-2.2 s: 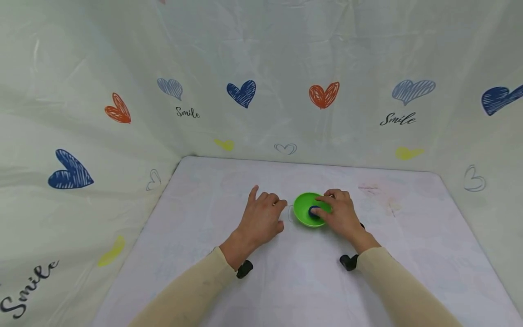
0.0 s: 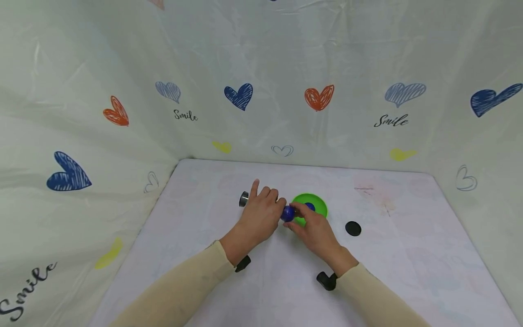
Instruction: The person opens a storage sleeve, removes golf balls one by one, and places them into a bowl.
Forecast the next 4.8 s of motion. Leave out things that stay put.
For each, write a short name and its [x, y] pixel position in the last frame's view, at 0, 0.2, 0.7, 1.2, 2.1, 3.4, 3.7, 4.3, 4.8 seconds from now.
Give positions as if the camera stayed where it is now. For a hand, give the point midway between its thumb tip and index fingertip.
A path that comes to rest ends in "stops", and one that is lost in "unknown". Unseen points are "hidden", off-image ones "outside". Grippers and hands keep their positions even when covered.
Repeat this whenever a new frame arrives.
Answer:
blue golf ball: [288, 213] [288, 213] [290, 216] [290, 217] [291, 220] [322, 206] [320, 206] [313, 211] hidden
right hand: [285, 217] [287, 217] [290, 219] [290, 221] [290, 225] [326, 209] [324, 209] [319, 208] [292, 214]

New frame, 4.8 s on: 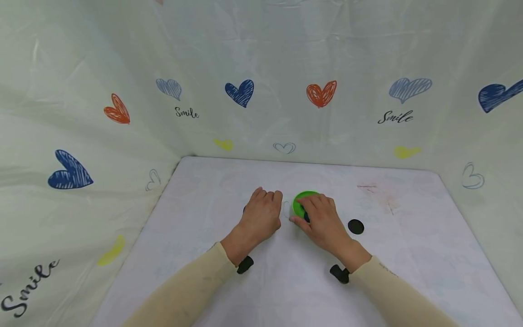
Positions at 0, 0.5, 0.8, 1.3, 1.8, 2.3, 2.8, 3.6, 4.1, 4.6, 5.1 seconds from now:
blue golf ball: hidden hidden hidden [254, 201] [274, 206] [295, 211] [296, 212] [297, 212] [300, 211] [312, 208] [317, 206]
left hand: [272, 210] [280, 212] [287, 213] [284, 208] [285, 206] [285, 204] [286, 205] [285, 205] [283, 204] stops
right hand: [294, 212] [289, 214] [293, 214] [291, 214] [290, 213] [292, 215] [294, 216] [295, 216] [299, 215] [311, 209] [317, 207]

